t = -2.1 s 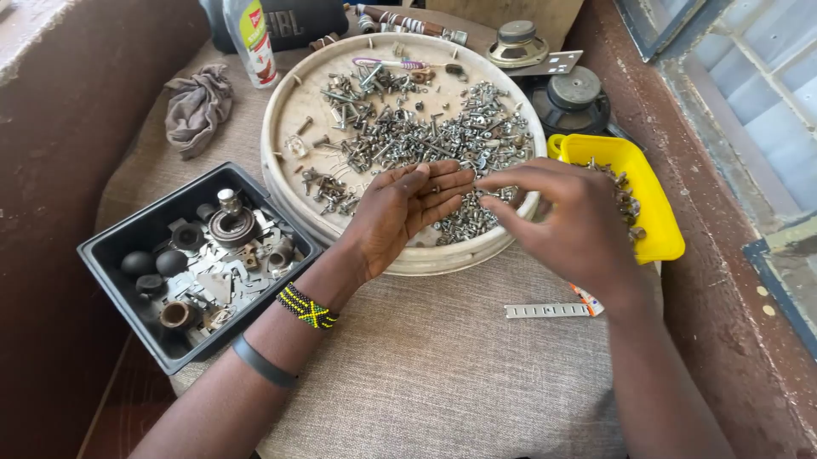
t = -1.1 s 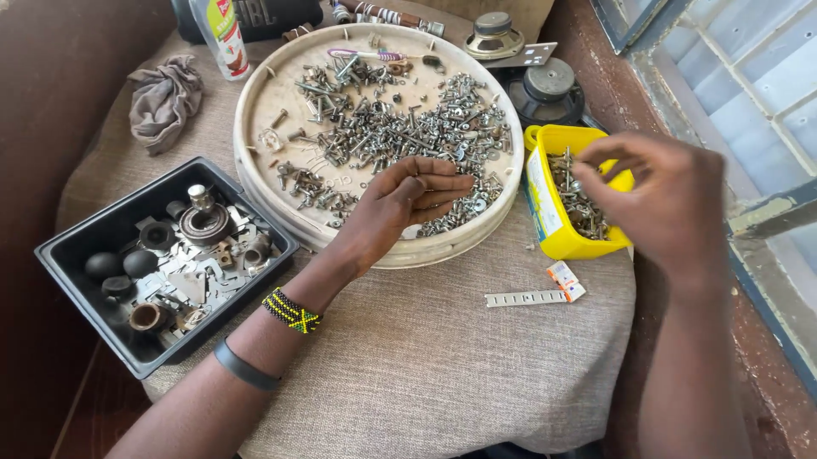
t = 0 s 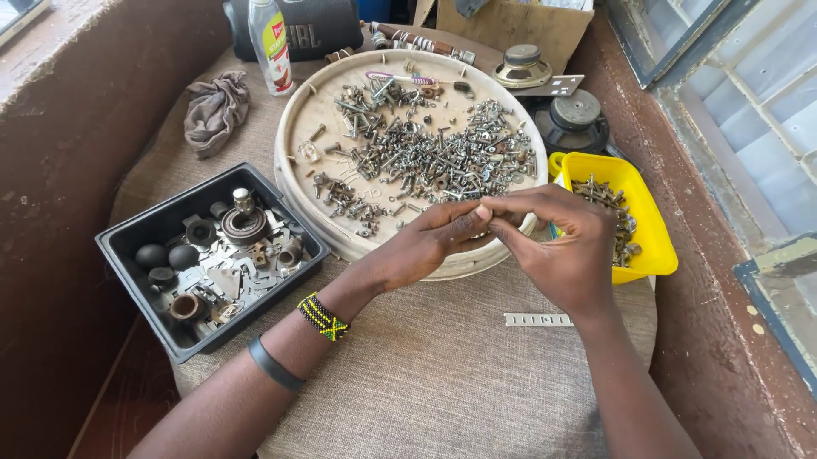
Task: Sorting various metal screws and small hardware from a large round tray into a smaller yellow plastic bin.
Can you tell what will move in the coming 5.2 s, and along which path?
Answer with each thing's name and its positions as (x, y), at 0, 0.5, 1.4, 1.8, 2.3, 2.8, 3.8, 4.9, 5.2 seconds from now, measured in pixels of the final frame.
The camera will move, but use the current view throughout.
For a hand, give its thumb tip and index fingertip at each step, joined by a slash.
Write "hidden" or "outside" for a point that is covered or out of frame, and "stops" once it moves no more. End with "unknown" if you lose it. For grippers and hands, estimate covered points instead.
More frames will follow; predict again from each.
small square metal fitting: hidden hidden hidden hidden hidden hidden (396, 170) (327, 156) (292, 189)
left hand: (492, 210)/(518, 201) (497, 228)/(526, 212) (356, 148)/(368, 113) (355, 150)/(369, 128) (356, 155)/(376, 136) (357, 155)/(377, 140) (377, 168)/(396, 154) (326, 162)/(310, 129) (294, 197)/(276, 162)
right hand: (487, 221)/(482, 199) (500, 225)/(491, 210) (449, 199)/(431, 178) (425, 175)/(423, 159) (439, 158)/(444, 138) (366, 169)/(372, 128) (417, 188)/(432, 206) (426, 195)/(428, 201) (425, 197)/(423, 193)

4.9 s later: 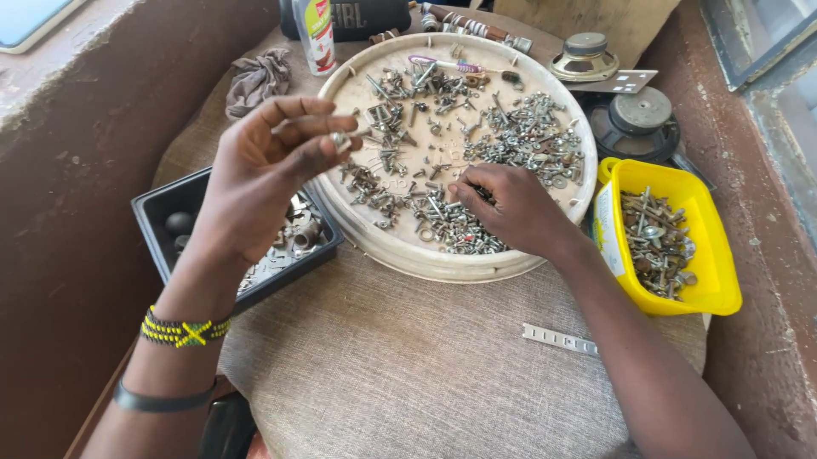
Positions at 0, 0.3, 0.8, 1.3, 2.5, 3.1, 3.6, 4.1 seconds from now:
small square metal fitting: (342, 140) (303, 172) hidden hidden hidden hidden hidden hidden
handful of mixed screws and nuts: (483, 195) (481, 195) (483, 195) (485, 199) (491, 188) (471, 158) (469, 160) (468, 147)
left hand: (339, 147)/(328, 110) (303, 180)/(289, 143) (309, 114)/(322, 111) (364, 112)/(375, 114) (329, 175)/(377, 142) (460, 172)/(467, 142) (454, 166)/(462, 141) (444, 155)/(458, 147)
right hand: (451, 190)/(454, 196) (450, 192)/(450, 187) (454, 196)/(457, 189) (455, 200)/(460, 202) (454, 192)/(456, 182) (472, 158)/(461, 140) (476, 158)/(472, 139) (479, 152)/(473, 141)

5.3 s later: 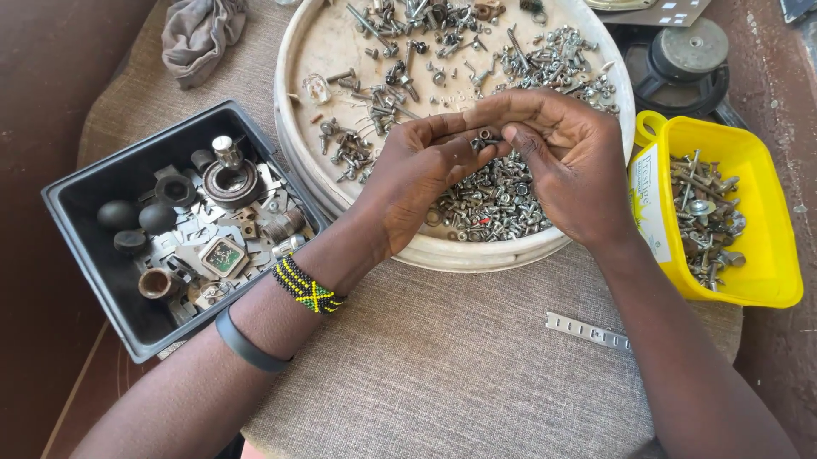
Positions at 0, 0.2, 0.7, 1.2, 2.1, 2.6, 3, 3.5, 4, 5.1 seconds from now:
handful of mixed screws and nuts: (485, 140) (488, 140) (480, 150) (485, 147) (466, 140) (471, 141) (475, 135) (486, 143) (476, 137) (471, 132)
left hand: (482, 148)/(496, 123) (481, 154)/(494, 117) (491, 160)/(499, 125) (487, 149)/(508, 123) (474, 129)/(486, 107) (469, 139)/(492, 121) (464, 129)/(494, 117) (479, 137)/(509, 126) (458, 114)/(493, 109) (482, 131)/(499, 111)
right hand: (504, 132)/(480, 106) (507, 126)/(495, 104) (492, 151)/(500, 127) (486, 127)/(493, 90) (485, 149)/(477, 125) (499, 147)/(499, 126) (532, 139)/(531, 119) outside (502, 150)/(491, 122) (698, 168)/(697, 160)

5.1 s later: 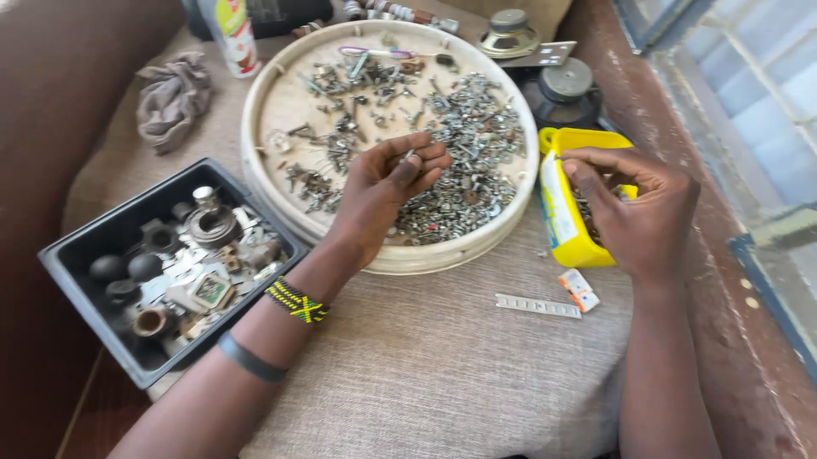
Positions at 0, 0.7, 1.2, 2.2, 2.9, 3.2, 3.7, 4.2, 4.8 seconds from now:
handful of mixed screws and nuts: (411, 158) (427, 161) (414, 156) hidden hidden hidden hidden hidden hidden
small red piece: (431, 227) (431, 227) (431, 227) (431, 227) (431, 227) (431, 227) (431, 227) (433, 199) (328, 206)
silver screw: hidden hidden hidden hidden (457, 172) (578, 148) hidden hidden hidden
left hand: (418, 156)/(430, 140) (424, 154)/(437, 147) (404, 131)/(446, 146) (431, 152)/(455, 140) (452, 163)/(428, 220) (405, 133)/(437, 155) (393, 140)/(414, 149) (403, 143)/(419, 156) (414, 192)/(420, 190)
right hand: (572, 160)/(570, 155) (439, 179)/(444, 147) (456, 160)/(451, 147) (619, 132)/(617, 118) (456, 176)/(459, 163) (581, 147)/(581, 132) (446, 243)/(434, 222) (438, 199)/(437, 195) (331, 212)/(326, 188)

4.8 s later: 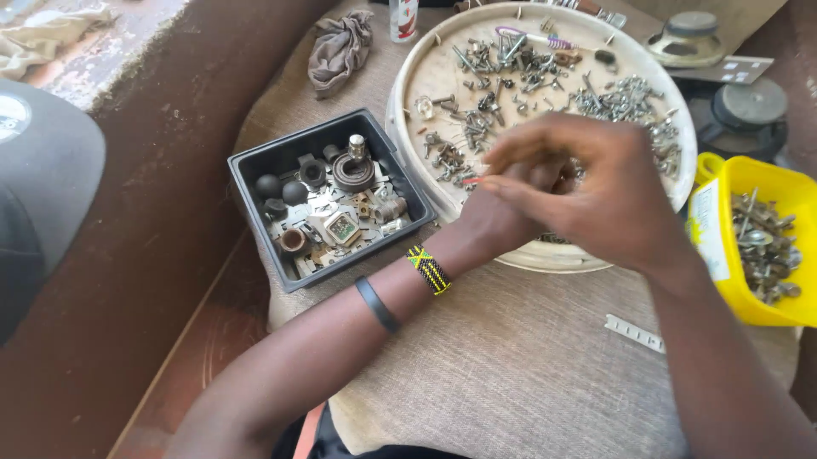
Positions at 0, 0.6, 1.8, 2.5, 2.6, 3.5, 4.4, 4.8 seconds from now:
small red piece: (470, 181) hidden (360, 229) stops
handful of small screws and bolts: hidden hidden hidden hidden hidden (582, 162) (551, 185) (551, 195)
left hand: (539, 188)/(545, 188) (565, 198)/(558, 190) (541, 162)/(546, 166) (533, 132)/(531, 138) (527, 125)/(528, 132) (541, 126)/(585, 148) (553, 167)/(576, 164) (566, 172)/(587, 168)
right hand: (489, 186)/(492, 162) (577, 209)/(573, 160) (587, 202)/(594, 175) (534, 230)/(526, 193) (532, 228)/(525, 190) (573, 174)/(571, 145) (586, 172)/(576, 154) (575, 185)/(579, 174)

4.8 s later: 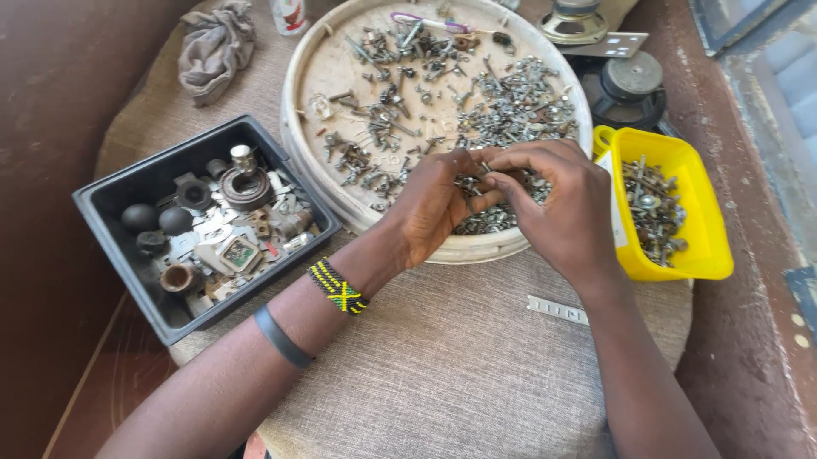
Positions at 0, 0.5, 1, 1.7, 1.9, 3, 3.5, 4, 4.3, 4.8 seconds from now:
handful of small screws and bolts: (470, 185) (474, 180) (466, 178) (471, 190) (449, 177) (448, 163) (458, 175) (468, 176) (467, 176) (462, 170)
thin metal pin: hidden hidden hidden hidden hidden hidden (520, 189) (729, 225) hidden hidden
left hand: (479, 161)/(502, 154) (477, 138)/(508, 150) (464, 127)/(498, 149) (475, 121)/(470, 196) (442, 118)/(471, 162) (447, 135)/(476, 130) (467, 170)/(486, 138) (472, 136)/(504, 145) (470, 134)/(506, 147) (453, 124)/(484, 147)
right hand: (488, 175)/(489, 163) (677, 181)/(695, 160) (683, 171)/(674, 162) (501, 167)/(502, 158) (560, 166)/(562, 163) (460, 218)/(461, 173) (528, 197)/(522, 177) (746, 216)/(749, 208) (707, 207)/(710, 193) (475, 180)/(468, 133)

